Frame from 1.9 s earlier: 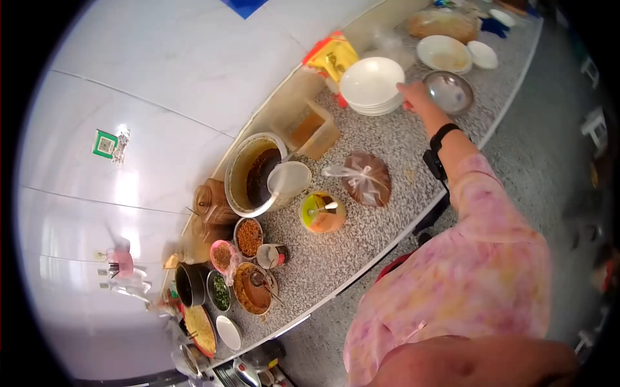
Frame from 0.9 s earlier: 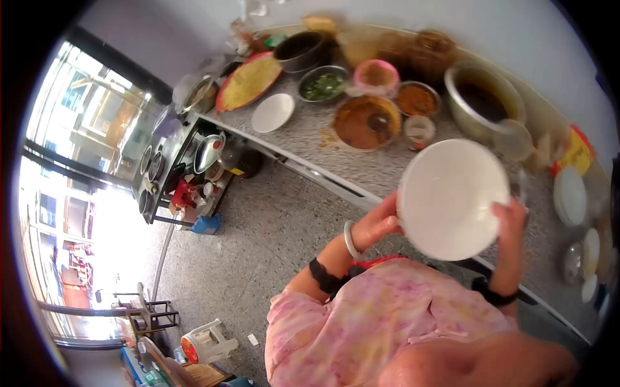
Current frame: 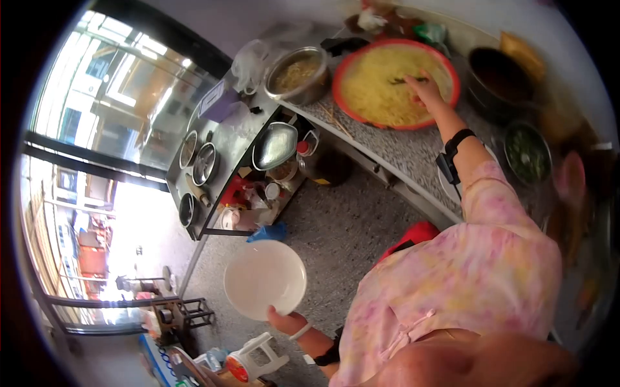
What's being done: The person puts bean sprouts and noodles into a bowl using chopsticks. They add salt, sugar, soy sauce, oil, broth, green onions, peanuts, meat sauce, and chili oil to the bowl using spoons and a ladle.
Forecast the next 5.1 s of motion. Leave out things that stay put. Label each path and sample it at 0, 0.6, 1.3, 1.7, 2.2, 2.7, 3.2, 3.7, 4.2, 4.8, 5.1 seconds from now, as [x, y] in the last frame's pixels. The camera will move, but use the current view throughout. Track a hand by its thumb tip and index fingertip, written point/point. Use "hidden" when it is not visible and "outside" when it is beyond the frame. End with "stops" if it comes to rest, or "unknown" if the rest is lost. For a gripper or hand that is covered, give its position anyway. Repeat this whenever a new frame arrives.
cream-white ceramic bowl: [265, 281] [227, 112] [225, 93] [225, 93] [224, 95] [236, 82] [244, 75] [240, 80] [237, 85] stops
pair of long black chopsticks: [409, 80] [335, 35] [330, 62] [312, 56] [335, 54] [297, 32] [282, 62] [300, 53] [317, 67] [332, 50] [296, 38]
clump of bean sprouts: hidden hidden hidden [282, 71] [286, 58] [241, 51] [268, 85] [259, 91] [252, 97] [252, 99] [258, 95]
left hand: [270, 304]/[258, 295] [219, 133]/[224, 125] [217, 109]/[223, 103] [217, 108]/[223, 102] [216, 109]/[222, 104] [233, 95]/[239, 89] [244, 87]/[252, 81] unknown
right hand: [407, 76]/[413, 79] [341, 10]/[345, 12] [341, 46]/[338, 51] [308, 37]/[313, 42] [346, 40]/[342, 45] [299, 15]/[296, 21] [276, 40]/[279, 47] [291, 30]/[296, 36] [314, 42]/[318, 50] [335, 29]/[334, 35] [297, 15]/[294, 21]

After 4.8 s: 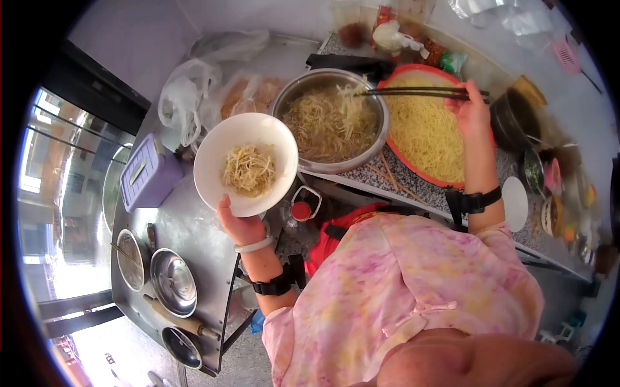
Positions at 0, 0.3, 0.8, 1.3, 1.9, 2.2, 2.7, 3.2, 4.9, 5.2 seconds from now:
cream-white ceramic bowl: [246, 164] [266, 157] [298, 131] [308, 90] [310, 142] [332, 155] [387, 138] [397, 142] [419, 124] [458, 123]
pair of long black chopsticks: [421, 92] [410, 68] [393, 112] [406, 79] [509, 134] [488, 124] [525, 137] [515, 136] hidden [580, 87]
clump of bean sprouts: [248, 170] [268, 162] [290, 136] [300, 100] [299, 151] [311, 166] [357, 149] [362, 156] [414, 132] hidden
bunch of yellow noodles: hidden hidden hidden hidden hidden [450, 111] [487, 123] [463, 108] [510, 50] [494, 79]
left hand: [227, 195]/[225, 176] [244, 183]/[244, 163] [269, 144]/[264, 120] [306, 120]/[281, 78] [284, 171]/[283, 146] [317, 189]/[307, 163] [375, 163]/[367, 142] [391, 167]/[379, 145] [407, 130]/[402, 118] [438, 119]/[437, 110]
right hand: [469, 78]/[458, 83] [490, 61]/[472, 61] [426, 77]/[411, 87] [426, 52]/[408, 58] [533, 127]/[525, 129] [510, 131]/[502, 127] [542, 130]/[534, 132] [538, 138]/[529, 137] unknown

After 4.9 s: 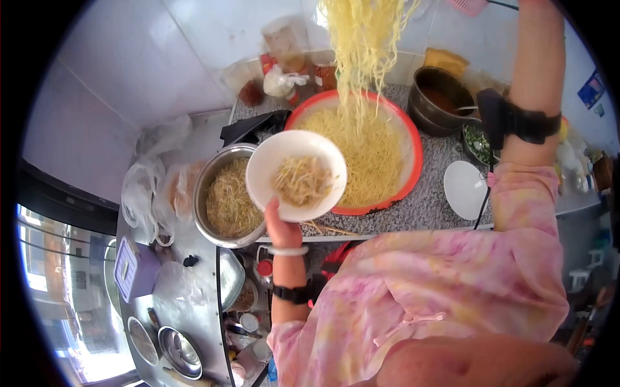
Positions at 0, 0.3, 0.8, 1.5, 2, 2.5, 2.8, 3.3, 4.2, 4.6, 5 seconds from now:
cream-white ceramic bowl: [296, 175] [336, 153] [338, 160] [341, 169] [335, 171] [332, 166] [331, 167] [327, 185] [315, 188] [318, 188] [327, 180]
pair of long black chopsticks: hidden [461, 20] [414, 117] [449, 119] [404, 120] [447, 128] [407, 121] [416, 133] [435, 118] [446, 75] [485, 42]
bunch of yellow noodles: [366, 39] [347, 89] [346, 126] [343, 171] [338, 171] [335, 166] [333, 168] [331, 182] [319, 187] [322, 186] [328, 181]
left hand: [280, 190]/[282, 176] [307, 164]/[313, 151] unknown

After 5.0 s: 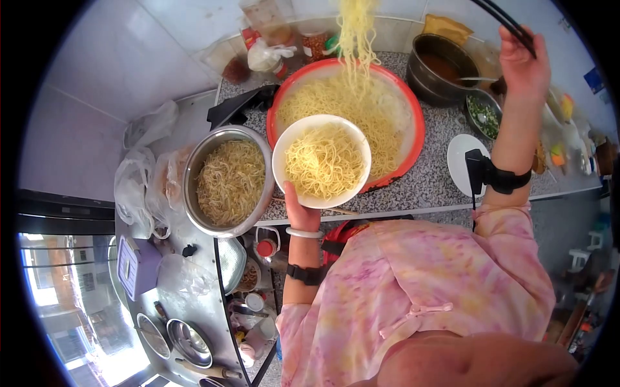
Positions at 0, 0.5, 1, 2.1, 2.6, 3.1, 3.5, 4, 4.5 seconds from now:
cream-white ceramic bowl: [322, 162] [327, 145] [333, 146] [428, 155] [451, 149] [450, 159] [445, 152] stops
pair of long black chopsticks: [499, 15] [446, 96] [401, 72] [486, 217] [493, 218] [527, 227] [568, 213] [580, 170] [584, 153]
shallow white bowl: [467, 164] [467, 164] [467, 164] [460, 165] [469, 168] [499, 168] stops
bunch of yellow noodles: [324, 163] [327, 146] [335, 147] [433, 155] [456, 149] [454, 160] [450, 151] stops
left hand: [288, 178]/[298, 162] [291, 162]/[303, 146] [298, 166]/[305, 150] [407, 157]/[406, 152] [439, 153]/[434, 144] [438, 157]/[431, 155] [460, 158]/[444, 155] [525, 190]/[514, 187] [536, 224]/[528, 225]
right hand: [538, 39]/[521, 28] [507, 70]/[487, 72] [476, 61]/[460, 63] [486, 175]/[481, 179] [494, 182]/[490, 184] [533, 193]/[529, 197] [574, 190]/[573, 193] [584, 153]/[582, 156] [587, 143]/[585, 144]

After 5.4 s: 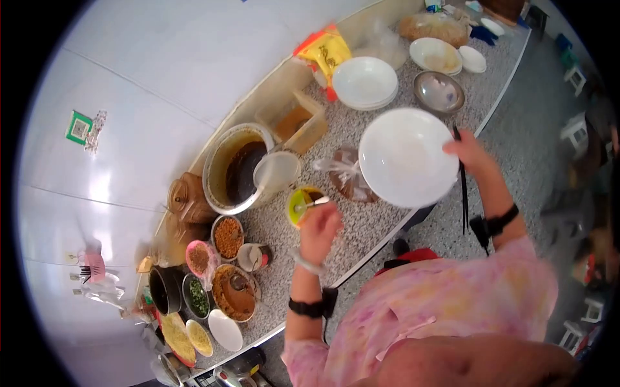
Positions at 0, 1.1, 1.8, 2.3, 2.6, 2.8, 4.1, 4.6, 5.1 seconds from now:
pair of long black chopsticks: [462, 179] [472, 134] [362, 183] [185, 375] [160, 377] [153, 375] [149, 363] [152, 386] [158, 362]
white ceramic bowl: [409, 158] [431, 93] [344, 120] hidden hidden hidden hidden hidden hidden
white ceramic bowl: [365, 81] [330, 45] [255, 374] outside outside outside outside [171, 386] outside
clump of bean sprouts: hidden hidden hidden hidden hidden hidden [153, 373] [172, 386] outside
left hand: [335, 211]/[337, 203] [293, 69]/[287, 69] outside outside outside outside outside outside outside
right hand: [449, 144]/[442, 135] [463, 94]/[458, 90] [345, 119]/[342, 136] [167, 367]/[170, 366] [145, 369]/[149, 367] [144, 370]/[146, 368] [141, 357]/[144, 359] [140, 383]/[143, 381] [146, 357]/[151, 357]

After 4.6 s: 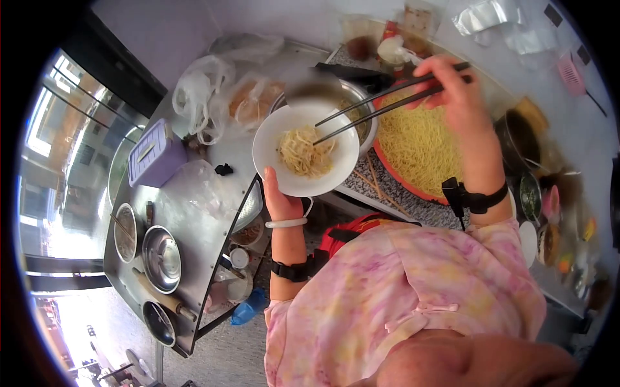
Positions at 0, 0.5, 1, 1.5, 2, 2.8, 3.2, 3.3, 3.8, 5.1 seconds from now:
pair of long black chopsticks: [392, 102] [395, 107] [388, 88] [371, 111] [381, 81] [477, 130] [485, 149] [472, 148] [533, 101] [547, 98]
white ceramic bowl: [306, 149] [270, 173] [286, 160] [304, 135] [292, 113] [272, 155] [314, 154] [321, 155] [385, 172] [387, 160]
clump of bean sprouts: [306, 152] [273, 173] [289, 164] [296, 135] [289, 119] [282, 157] [322, 157] [330, 158] [390, 175] [392, 165]
bunch of yellow noodles: hidden hidden hidden hidden hidden [428, 115] [427, 122] [427, 122] [478, 87] [497, 79]
left hand: [268, 167]/[274, 153] [238, 197]/[244, 180] [252, 181]/[260, 164] [277, 133]/[274, 119] [268, 123]/[255, 113] [248, 184]/[251, 163] [279, 176]/[284, 156] [287, 175]/[292, 157] [349, 176]/[352, 162] [352, 166]/[356, 152]
right hand: [441, 55]/[424, 67] [428, 81]/[420, 93] [449, 60]/[429, 68] [407, 73]/[394, 86] [396, 54]/[382, 66] [505, 138]/[495, 136] [512, 144]/[501, 146] [498, 143]/[488, 146] [556, 116]/[546, 110] [565, 116]/[560, 112]

